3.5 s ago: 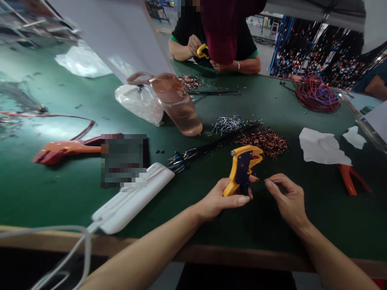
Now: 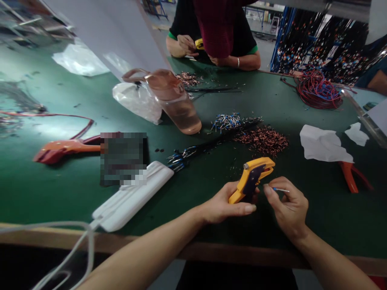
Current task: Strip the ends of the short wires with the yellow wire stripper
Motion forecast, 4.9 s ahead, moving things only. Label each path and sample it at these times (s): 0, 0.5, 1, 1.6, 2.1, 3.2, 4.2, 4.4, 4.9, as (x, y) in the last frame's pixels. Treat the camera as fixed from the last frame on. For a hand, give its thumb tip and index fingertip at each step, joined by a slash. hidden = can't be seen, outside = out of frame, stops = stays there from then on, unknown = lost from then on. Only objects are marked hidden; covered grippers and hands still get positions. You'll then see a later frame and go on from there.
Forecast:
yellow and navy wire stripper: (250, 180) (251, 185) (235, 168) (243, 172) (247, 178) (250, 186) (239, 170) (244, 174) (248, 179)
short black wire with blue and white tip: (277, 188) (276, 192) (278, 180) (272, 179) (282, 175) (278, 176) (275, 176) (276, 179) (266, 188)
left hand: (255, 211)/(256, 198) (258, 212)/(243, 210) (242, 202)/(253, 186) (245, 205)/(256, 187) (245, 214)/(258, 196) (252, 220)/(258, 206) (246, 204)/(253, 186) (249, 209)/(255, 189) (256, 213)/(255, 205)
right hand: (266, 185)/(265, 193) (266, 189)/(265, 197) (266, 179)/(266, 187) (264, 181)/(263, 185) (285, 172)/(279, 175) (277, 173)/(273, 178) (272, 177)/(268, 183) (270, 179)/(266, 182) (262, 188)/(255, 189)

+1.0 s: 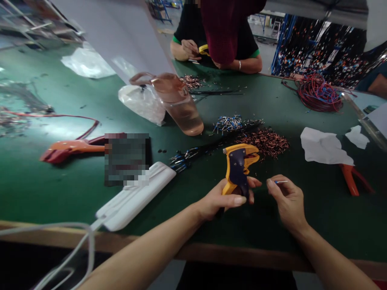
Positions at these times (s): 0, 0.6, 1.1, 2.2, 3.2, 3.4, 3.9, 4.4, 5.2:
yellow and navy wire stripper: (237, 169) (244, 173) (249, 180) (252, 188) (241, 172) (245, 175) (249, 180) stops
short black wire with blue and white tip: (279, 181) (273, 181) (283, 177) (279, 178) (276, 177) (277, 180) (267, 190) stops
left hand: (244, 203)/(254, 187) (246, 206)/(256, 189) (246, 214)/(259, 197) (253, 220)/(259, 207) (247, 205)/(254, 187) (250, 210)/(256, 191) (257, 214)/(255, 206) (259, 206)/(244, 208) (254, 215)/(258, 201)
right hand: (267, 181)/(266, 189) (265, 183)/(264, 187) (286, 173)/(280, 177) (278, 175)/(274, 180) (273, 178)/(269, 184) (271, 181)/(267, 184) (263, 189)/(257, 190) (263, 189)/(258, 193) (266, 188)/(261, 189)

